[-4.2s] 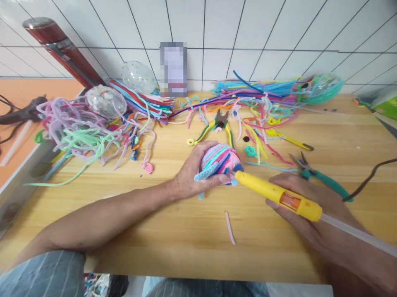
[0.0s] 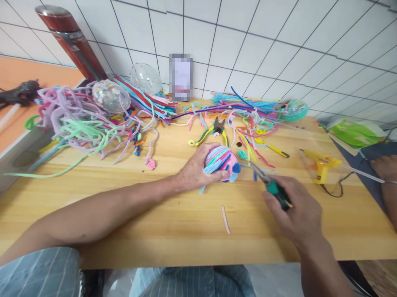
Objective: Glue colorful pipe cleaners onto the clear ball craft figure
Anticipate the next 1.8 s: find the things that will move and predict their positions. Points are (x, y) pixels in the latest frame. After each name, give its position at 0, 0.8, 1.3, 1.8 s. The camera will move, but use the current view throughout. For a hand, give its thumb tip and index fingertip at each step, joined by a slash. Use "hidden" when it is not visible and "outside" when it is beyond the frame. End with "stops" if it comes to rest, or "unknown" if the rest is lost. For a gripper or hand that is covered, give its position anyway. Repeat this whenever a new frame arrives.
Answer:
teal-handled needle-nose pliers: (272, 186) (253, 185) (242, 184) (242, 182)
right hand: (256, 191)/(253, 179) (251, 192)/(238, 191) (240, 193)/(238, 179) (240, 192)/(239, 179)

